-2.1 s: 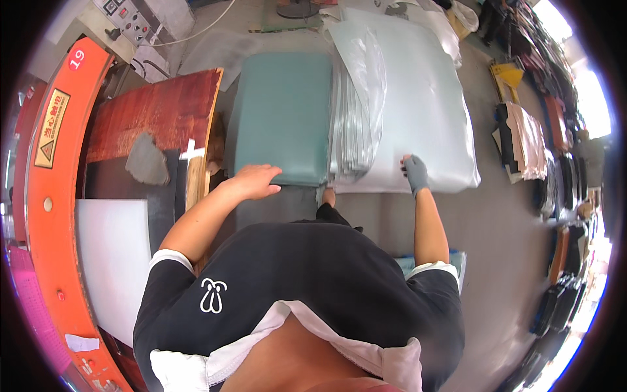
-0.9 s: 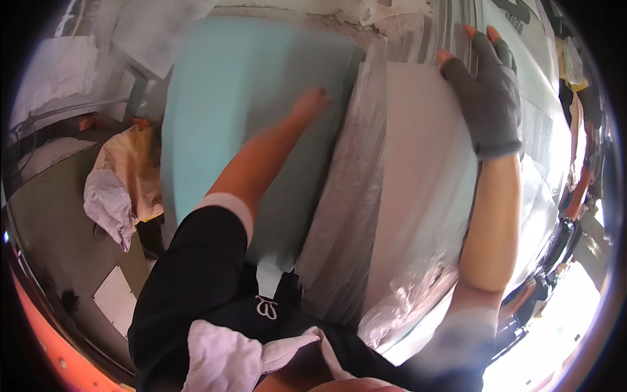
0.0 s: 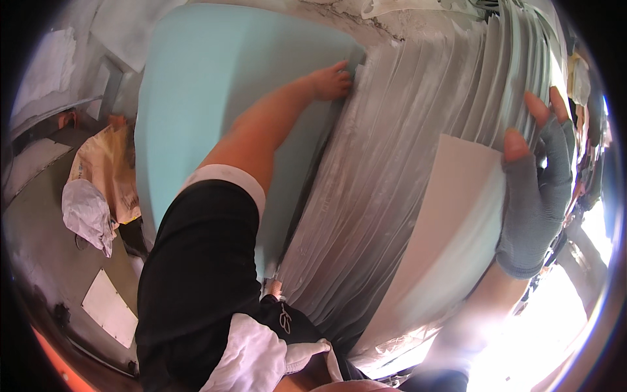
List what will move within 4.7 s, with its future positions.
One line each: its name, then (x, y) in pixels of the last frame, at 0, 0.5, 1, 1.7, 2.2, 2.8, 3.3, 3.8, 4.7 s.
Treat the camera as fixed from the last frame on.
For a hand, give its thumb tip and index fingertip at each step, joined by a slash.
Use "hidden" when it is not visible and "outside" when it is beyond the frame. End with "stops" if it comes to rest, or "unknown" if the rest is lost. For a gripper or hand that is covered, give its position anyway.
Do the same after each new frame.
translucent teal sheet: (240, 113) (237, 132) (231, 164) (200, 172) (200, 213) (210, 297) (207, 335) (228, 376) (144, 341)
left hand: (332, 93)/(337, 91) (307, 89)/(308, 86) (253, 113)/(251, 114) (290, 97)/(294, 82) (287, 248)/(288, 236) (207, 280)/(187, 268) (219, 311)/(190, 310) (197, 383)/(193, 384) (144, 361)/(135, 368)
right hand: (519, 136)/(538, 96) (510, 119)/(521, 82) (511, 80)/(513, 61) (202, 104)/(219, 88) (248, 244)/(250, 238) (260, 317)/(260, 310) (254, 372)/(240, 373) outside (115, 326)/(101, 306)

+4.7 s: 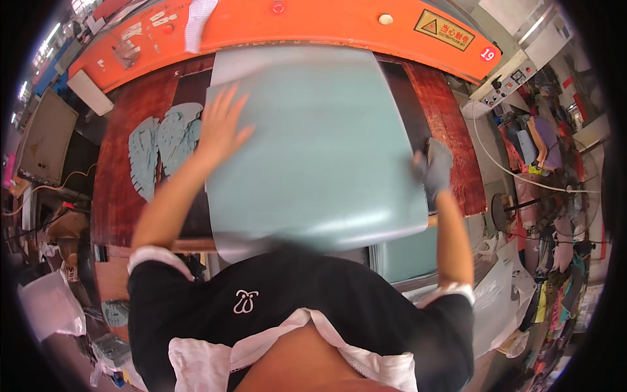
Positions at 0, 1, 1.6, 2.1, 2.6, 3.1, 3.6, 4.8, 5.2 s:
translucent teal sheet: (315, 152) (305, 137) (299, 128) (302, 127) (301, 134) (304, 138) (305, 123) (303, 127) (297, 126)
gray shield-shaped cutting die: (433, 146) (433, 146) (433, 146) (433, 146) (433, 146) (433, 146) (433, 146) (448, 171) (384, 156)
left hand: (244, 126)/(238, 98) (240, 81)/(230, 64) (213, 185)/(207, 192) (220, 184)/(209, 190) (195, 162)/(202, 152) (221, 192)/(209, 192) (208, 190)/(203, 190) (284, 184)/(282, 170) (216, 212)/(215, 201)
right hand: (419, 157)/(431, 155) (398, 93)/(407, 86) (414, 151)/(416, 158) (413, 141)/(420, 145) (416, 145)/(424, 152) (414, 160)/(423, 172) (405, 164)/(409, 168) (439, 164)/(449, 157) (392, 152)/(400, 135)

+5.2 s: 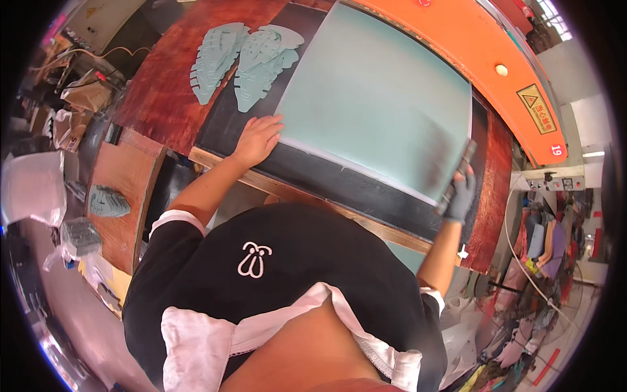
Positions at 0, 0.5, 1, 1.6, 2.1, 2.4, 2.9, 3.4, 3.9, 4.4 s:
gray shield-shaped cutting die: (458, 174) (312, 85) (304, 86) (303, 83) (300, 80) (318, 74) stops
red wooden sliding press table with black mat: (333, 113) (333, 113) (333, 113) (333, 113) (333, 113) (325, 104) (346, 120) (350, 135) (363, 136) (321, 155)
left hand: (274, 138)/(279, 127) (267, 139)/(276, 129) (285, 71)/(290, 57) (294, 62)/(303, 57) (280, 67)/(287, 53) (244, 137)/(248, 133) (277, 131)/(265, 133) (255, 105)/(249, 110) (263, 99)/(254, 101) (241, 160)/(230, 161)
right hand: (455, 175)/(465, 165) (305, 94)/(336, 83) (306, 145)/(324, 111) (296, 136)/(313, 108) (300, 144)/(318, 119) (358, 199)/(368, 196) (371, 171)/(376, 170) (427, 165)/(430, 162) (377, 158)/(385, 159) (367, 208)/(370, 214)

